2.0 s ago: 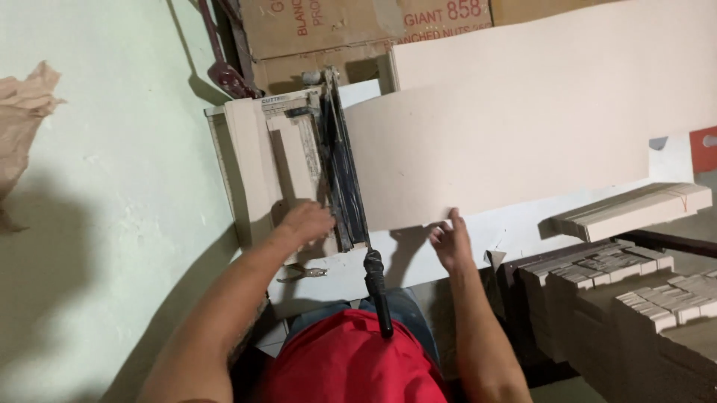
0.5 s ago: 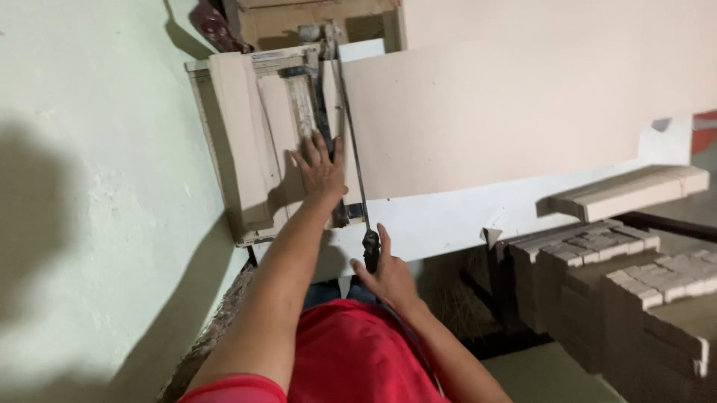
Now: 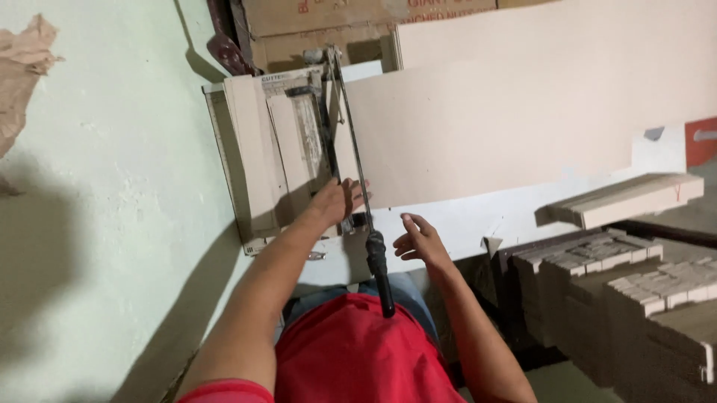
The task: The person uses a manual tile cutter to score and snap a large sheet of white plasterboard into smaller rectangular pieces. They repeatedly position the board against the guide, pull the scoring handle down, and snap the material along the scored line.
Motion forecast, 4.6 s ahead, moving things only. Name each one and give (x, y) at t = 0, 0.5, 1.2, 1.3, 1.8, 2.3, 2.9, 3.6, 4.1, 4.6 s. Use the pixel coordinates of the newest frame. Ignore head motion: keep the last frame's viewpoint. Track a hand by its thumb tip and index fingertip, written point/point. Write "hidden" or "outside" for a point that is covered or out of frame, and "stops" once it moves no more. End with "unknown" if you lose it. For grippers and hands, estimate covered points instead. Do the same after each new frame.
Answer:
large beige board sheet: (493, 129) (493, 129) (563, 60) (530, 90) (501, 143) (496, 148) (491, 148) (466, 122) (473, 121) (473, 121)
cutter blade lever with black handle: (369, 213) (369, 213) (369, 213) (369, 213) (369, 213) (369, 213) (369, 213) (369, 213) (362, 199) (367, 204)
narrow beige board strip: (344, 151) (336, 165) (293, 152) (293, 160) (287, 147) stops
narrow beige board strip: hidden hidden hidden hidden hidden hidden hidden hidden (340, 135) (344, 155)
left hand: (340, 173)/(343, 181) (356, 219)/(349, 230) (316, 224)/(314, 226) (312, 222)/(313, 223) (316, 217)/(315, 214) (323, 201)/(324, 198) (330, 195)/(332, 192) (347, 191)/(337, 143) (343, 192)/(339, 143) (355, 200)/(354, 199)
right hand: (405, 214)/(402, 216) (447, 201)/(465, 205) (502, 152)/(512, 154) (504, 163)/(515, 167) (480, 203)/(481, 212) (457, 210)/(461, 218) (449, 210)/(454, 218) (415, 197)/(416, 208) (366, 259)/(377, 227) (382, 226)/(374, 221)

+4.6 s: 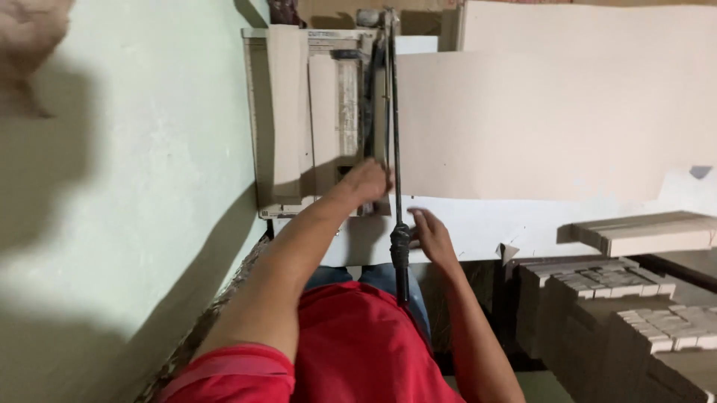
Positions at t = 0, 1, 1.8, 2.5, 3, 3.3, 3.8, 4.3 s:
large beige board sheet: (532, 125) (536, 129) (516, 138) (520, 136) (520, 136) (520, 136) (520, 136) (529, 129)
narrow beige board strip: (380, 134) (322, 115) (324, 107) (324, 107) (324, 107) (324, 107) hidden hidden
narrow beige board strip: hidden hidden hidden hidden (384, 114) (384, 114) (342, 126) (326, 112)
left hand: (383, 183)/(383, 183) (346, 169)/(340, 146) (356, 168)/(352, 145) (373, 170)/(377, 127) (375, 173)/(377, 125) (380, 168)/(384, 130) (360, 198)/(357, 197) (346, 181)/(351, 159)
right hand: (411, 217)/(402, 210) (490, 190)/(489, 200) (457, 201)/(461, 205) (401, 221)/(413, 204) (383, 243)/(398, 213) (382, 251)/(409, 215) (485, 188)/(485, 200) (480, 184)/(477, 196)

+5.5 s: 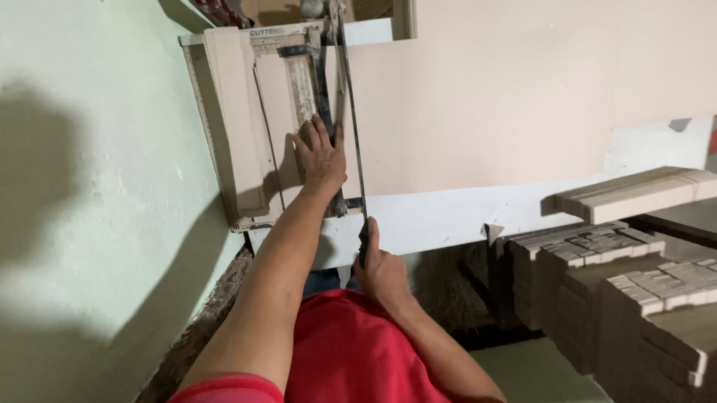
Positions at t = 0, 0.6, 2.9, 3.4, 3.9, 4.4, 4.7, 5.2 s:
large beige board sheet: (484, 112) (484, 112) (474, 115) (660, 164) (574, 109) (533, 82) (533, 82) (525, 109)
narrow beige board strip: (341, 112) (343, 131) (268, 122) (267, 114) (268, 108) hidden hidden hidden
narrow beige board strip: hidden hidden (292, 119) (291, 110) (288, 105) (276, 112) stops
left hand: (337, 174)/(335, 124) (352, 184)/(343, 188) (309, 193)/(312, 184) (295, 192)/(297, 153) (296, 188)/(282, 154) (297, 180)/(275, 152) (298, 179)/(281, 148) (320, 196)/(306, 160)
right hand: (356, 258)/(373, 217) (401, 216)/(397, 214) (472, 175)/(474, 183) (695, 276)/(688, 264) unknown

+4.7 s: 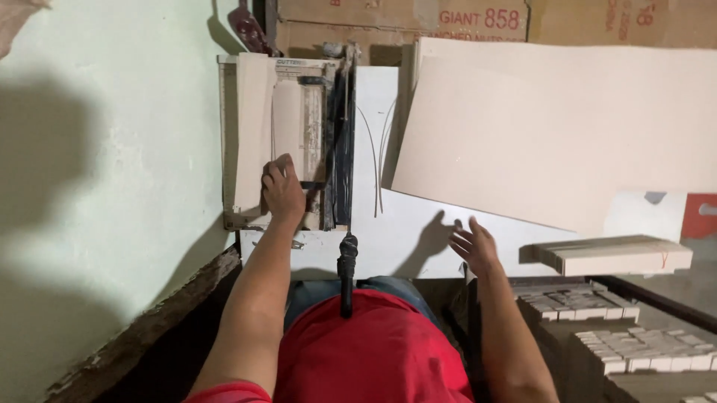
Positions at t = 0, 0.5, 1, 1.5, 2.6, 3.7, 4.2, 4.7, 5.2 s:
large beige board sheet: (515, 140) (506, 161) (461, 173) (452, 166) (437, 142) (446, 147) stops
narrow beige board strip: hidden hidden hidden hidden hidden hidden (343, 132) (336, 162) (286, 131)
left hand: (296, 189)/(286, 160) (311, 205)/(305, 172) (312, 210)/(311, 178) (317, 198)/(321, 168) (339, 179)/(342, 135) (332, 183)/(340, 138) (331, 183)/(340, 139) (336, 210)/(326, 216) (297, 175)/(306, 165)
right hand: (473, 216)/(467, 223) (447, 213)/(449, 219) (413, 230)/(416, 235) (395, 220)/(398, 223) (391, 209)/(394, 212) (359, 223)/(369, 221) (341, 257)/(358, 229) (365, 221)/(366, 205) (340, 217)/(348, 200)

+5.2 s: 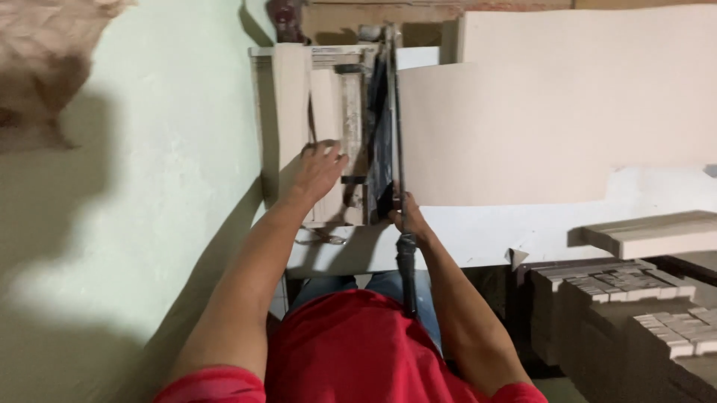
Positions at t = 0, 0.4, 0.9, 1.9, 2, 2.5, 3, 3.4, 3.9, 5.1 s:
large beige board sheet: (504, 134) (504, 134) (494, 153) (492, 134) (492, 134) (492, 134) (502, 138) (483, 138) stops
narrow beige board strip: hidden hidden hidden hidden (379, 130) (385, 151) (322, 128) (323, 132) (323, 132) hidden
left hand: (337, 174)/(346, 163) (338, 167)/(337, 158) (354, 179)/(354, 158) (375, 192)/(377, 142) (375, 192)/(377, 143) (391, 192)/(388, 200) (339, 191)/(342, 178) (388, 189)/(382, 142) (375, 190)/(377, 145) (362, 201)/(363, 200)
right hand: (387, 214)/(392, 196) (434, 213)/(430, 217) (461, 215)/(463, 219) (391, 266)/(409, 230) (393, 260)/(404, 229) (437, 231)/(425, 229) (469, 199)/(468, 206) (440, 200)/(435, 205) (381, 266)/(409, 227) (447, 214)/(450, 218)

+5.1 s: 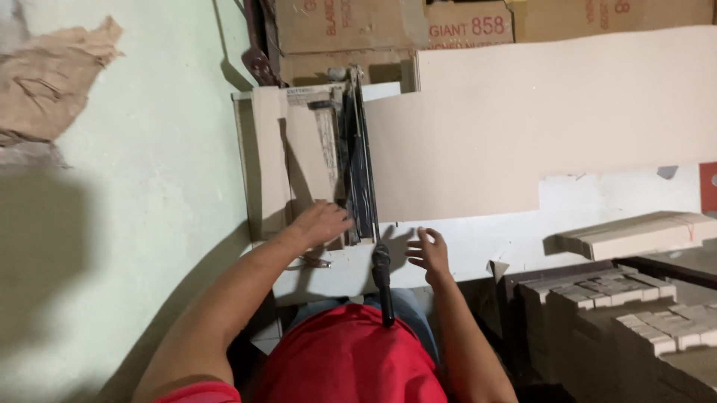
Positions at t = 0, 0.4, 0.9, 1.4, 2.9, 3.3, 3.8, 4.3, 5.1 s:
large beige board sheet: (454, 153) (454, 165) (438, 153) (441, 154) (431, 152) (431, 153) (431, 153) (431, 153) (436, 159)
cutter blade lever with black handle: (375, 222) (375, 222) (375, 222) (371, 205) (375, 220) (375, 220) (371, 211) (375, 219) (375, 219)
narrow beige board strip: (314, 168) (302, 153) (301, 154) (301, 154) hidden hidden hidden hidden hidden
narrow beige board strip: hidden hidden hidden hidden hidden hidden (353, 151) (325, 169) (303, 145)
left hand: (341, 219)/(341, 218) (326, 204)/(326, 192) (360, 206)/(352, 165) (356, 208)/(352, 164) (357, 199)/(352, 163) (358, 206)/(347, 166) (355, 206)/(351, 161) (353, 220)/(346, 221) (314, 192)/(314, 165)
right hand: (420, 224)/(425, 230) (434, 221)/(437, 230) (405, 220)/(403, 227) (371, 268)/(379, 240) (412, 215)/(411, 218) (383, 235)/(390, 226) (366, 267)/(382, 237) (401, 244)/(400, 244) (438, 219)/(441, 229)

